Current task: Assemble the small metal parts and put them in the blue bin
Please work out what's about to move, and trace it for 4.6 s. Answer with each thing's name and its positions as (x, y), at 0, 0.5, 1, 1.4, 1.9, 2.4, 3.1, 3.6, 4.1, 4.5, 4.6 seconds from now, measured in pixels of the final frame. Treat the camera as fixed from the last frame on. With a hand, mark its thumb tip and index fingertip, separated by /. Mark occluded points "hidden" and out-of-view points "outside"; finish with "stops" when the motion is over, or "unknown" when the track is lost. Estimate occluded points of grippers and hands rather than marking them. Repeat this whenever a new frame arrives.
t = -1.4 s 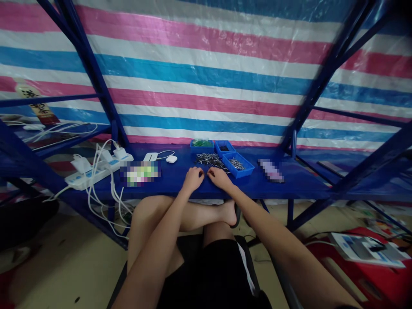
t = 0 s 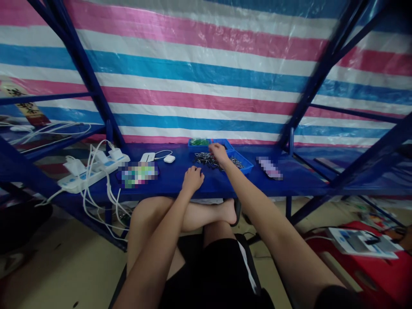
right hand: (211, 147)/(209, 148) (212, 170)/(212, 169) (213, 170)/(213, 170) (214, 170)/(214, 170) (214, 171)/(213, 170) (208, 173)/(204, 173) stops

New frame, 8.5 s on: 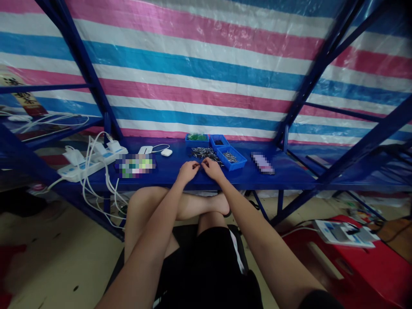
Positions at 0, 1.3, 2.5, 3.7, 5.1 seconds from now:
right hand: (203, 164)/(202, 164) (203, 164)/(201, 164) (217, 139)/(221, 139) (205, 167)/(203, 167) (204, 167)/(203, 167)

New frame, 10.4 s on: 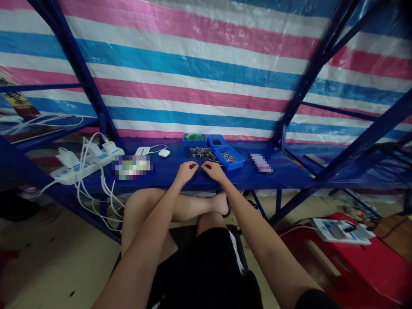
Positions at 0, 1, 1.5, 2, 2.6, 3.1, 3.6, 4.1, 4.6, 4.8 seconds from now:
right hand: (203, 167)/(202, 169) (202, 166)/(200, 168) (209, 139)/(209, 139) (202, 161)/(199, 159) (200, 163)/(197, 163) (198, 163)/(198, 165) (197, 166)/(195, 167) (200, 162)/(198, 162) (197, 165)/(196, 166) (200, 162)/(198, 164)

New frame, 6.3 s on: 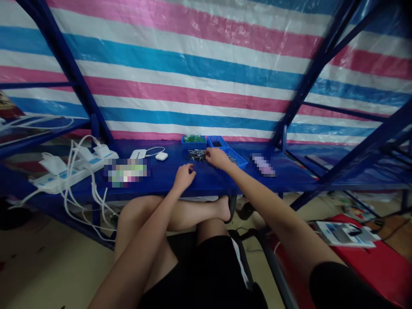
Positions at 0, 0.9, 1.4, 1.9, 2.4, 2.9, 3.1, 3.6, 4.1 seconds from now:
right hand: (208, 156)/(207, 155) (200, 161)/(199, 159) (200, 164)/(197, 163) (200, 167)/(197, 167) (199, 168)/(196, 168) (199, 168)/(197, 168) (199, 168)/(195, 166) (198, 167)/(195, 168) (197, 168)/(194, 171)

